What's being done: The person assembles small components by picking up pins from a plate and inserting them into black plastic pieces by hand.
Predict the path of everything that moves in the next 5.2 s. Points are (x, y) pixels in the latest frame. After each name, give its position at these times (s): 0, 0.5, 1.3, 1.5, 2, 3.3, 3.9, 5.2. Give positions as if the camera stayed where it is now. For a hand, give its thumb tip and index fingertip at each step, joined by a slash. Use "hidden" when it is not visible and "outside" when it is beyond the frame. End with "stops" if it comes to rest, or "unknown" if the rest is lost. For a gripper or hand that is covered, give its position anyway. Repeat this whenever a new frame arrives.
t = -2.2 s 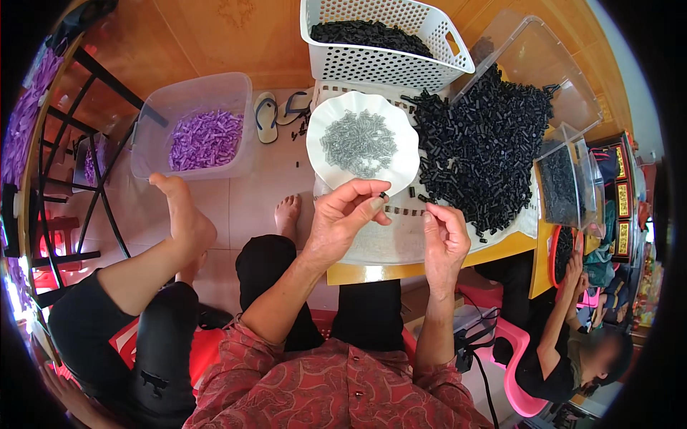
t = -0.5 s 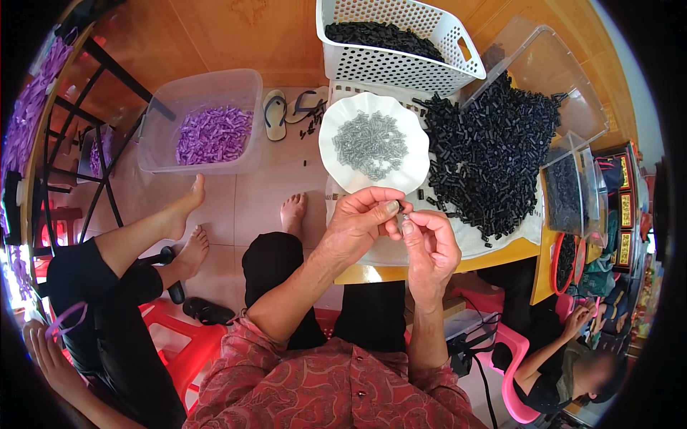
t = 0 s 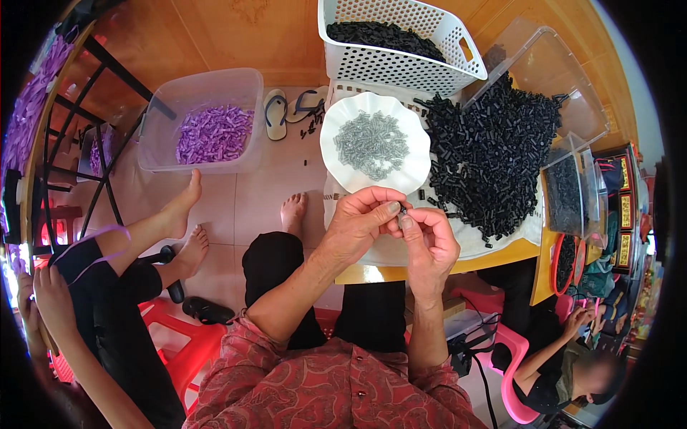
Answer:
small black plastic piece: (401, 208) (404, 210) (399, 203) (400, 203) (403, 206) (397, 204) hidden (391, 284)
small black plastic piece: (404, 213) (405, 215) (402, 211) (403, 210) (407, 212) hidden hidden (428, 268)
left hand: (391, 205)/(402, 197) (394, 208)/(403, 201) (389, 201)/(401, 195) (390, 201)/(402, 194) (396, 209)/(405, 195) (389, 203)/(405, 197) (411, 231)/(415, 227) (381, 281)/(392, 270)
right hand: (406, 221)/(409, 216) (408, 221)/(410, 217) (411, 218)/(410, 211) (409, 217)/(409, 210) (413, 221)/(414, 214) (418, 236)/(425, 227) (440, 242)/(443, 236) (427, 275)/(428, 262)

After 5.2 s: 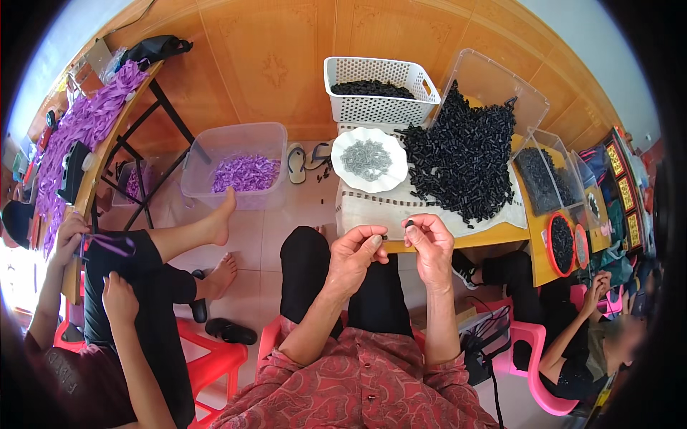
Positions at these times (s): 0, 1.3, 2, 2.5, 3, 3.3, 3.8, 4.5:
small black plastic piece: (384, 237) (389, 273) (391, 265) hidden hidden hidden (399, 219) (399, 219)
small black plastic piece: (409, 223) (397, 270) (396, 265) (421, 238) (424, 232) (424, 232) (414, 236) (414, 241)
left hand: (377, 238)/(384, 230) (384, 273)/(390, 264) (385, 264)/(390, 257) (395, 221)/(399, 215) (402, 218)/(400, 215) (404, 222)/(404, 220) (403, 234)/(406, 231) (401, 239)/(404, 236)
right hand: (409, 227)/(408, 219) (404, 274)/(407, 264) (400, 270)/(402, 260) (423, 241)/(424, 236) (429, 236)/(429, 231) (429, 236)/(428, 230) (420, 241)/(420, 234) (418, 246)/(418, 237)

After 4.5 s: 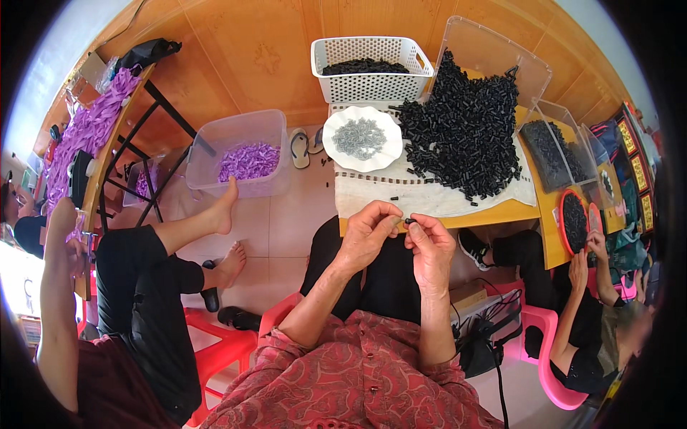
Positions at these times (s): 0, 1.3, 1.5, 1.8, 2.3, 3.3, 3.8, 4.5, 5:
small black plastic piece: (394, 198) (394, 198) (394, 198) (394, 198) (396, 199) (383, 230) (372, 229) (365, 236) (370, 237)
small black plastic piece: (409, 221) (395, 240) (389, 238) (380, 236) (373, 226) (369, 223) (364, 227) (368, 232) (373, 234)
small silver metal pin: (401, 222) hidden hidden hidden hidden (373, 222) (367, 225) hidden hidden
left hand: (395, 219)/(398, 216) (389, 242)/(393, 233) (385, 240)/(391, 226) (376, 239)/(384, 226) (368, 231)/(374, 213) (358, 225)/(363, 216) (354, 231)/(358, 221) (363, 234)/(365, 226) (366, 237)/(372, 228)
right hand: (413, 226)/(414, 216) (397, 244)/(395, 237) (391, 243)/(390, 234) (387, 236)/(386, 231) (404, 205)/(402, 198) (388, 235)/(389, 226) (380, 233)/(376, 223) (376, 241)/(373, 232) (380, 240)/(380, 234)

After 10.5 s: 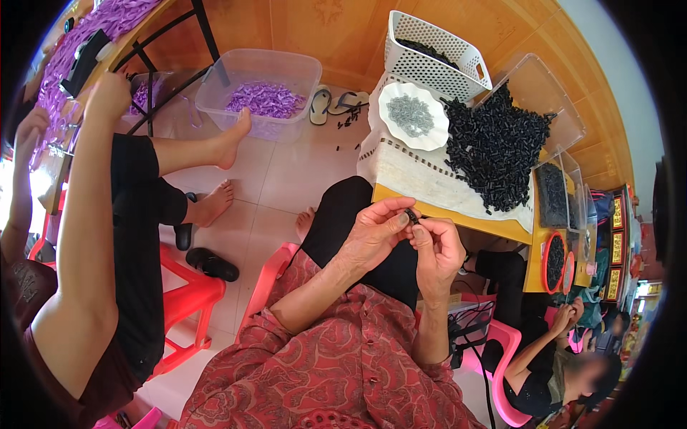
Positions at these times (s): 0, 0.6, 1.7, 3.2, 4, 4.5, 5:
small black plastic piece: (415, 221) (412, 222) (414, 224) (415, 223) (412, 222) (409, 223) (424, 210)
small black plastic piece: (410, 213) (409, 214) (410, 217) (412, 218) (409, 219) (401, 211) (405, 198)
left hand: (401, 216)/(408, 201) (399, 218)/(408, 204) (403, 218)/(412, 207) (402, 221)/(411, 209) (403, 222)/(410, 211) (393, 212)/(400, 203) (398, 196)/(403, 188)
right hand: (418, 228)/(422, 225) (414, 227)/(421, 227) (419, 231)/(422, 232) (418, 229)/(422, 231) (416, 229)/(419, 230) (413, 226)/(417, 227) (428, 215)/(429, 206)

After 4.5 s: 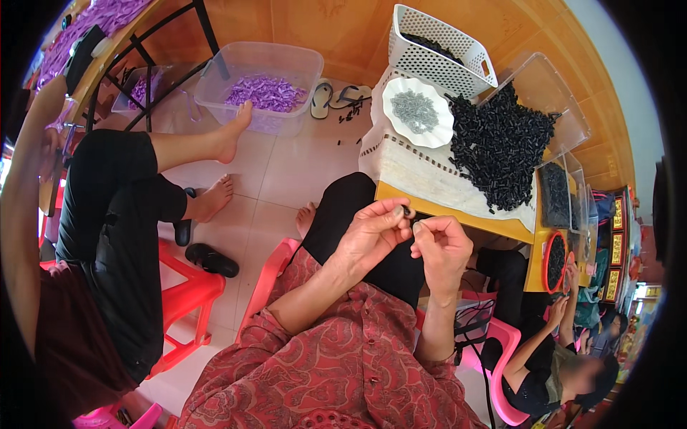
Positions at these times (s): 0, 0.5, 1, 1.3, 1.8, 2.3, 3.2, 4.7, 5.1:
small black plastic piece: (414, 223) (427, 209) (439, 202) (433, 200) (435, 203) (440, 205) (447, 208) (440, 197) (449, 196)
small black plastic piece: (406, 210) (409, 196) (418, 176) (411, 175) (402, 169) (395, 156) (340, 140) hidden hidden
left hand: (398, 211)/(405, 201) (402, 195)/(408, 186) (416, 176)/(420, 170) (410, 173)/(410, 167) (400, 167)/(399, 161) (395, 154)/(394, 153) (334, 143)/(333, 143) (331, 207)/(319, 217) (334, 207)/(329, 211)
right hand: (418, 226)/(422, 227) (432, 214)/(434, 205) (442, 207)/(441, 202) (436, 207)/(436, 202) (440, 209)/(439, 204) (444, 209)/(444, 205) (449, 209)/(449, 208) (441, 203)/(443, 201) (451, 202)/(453, 198)

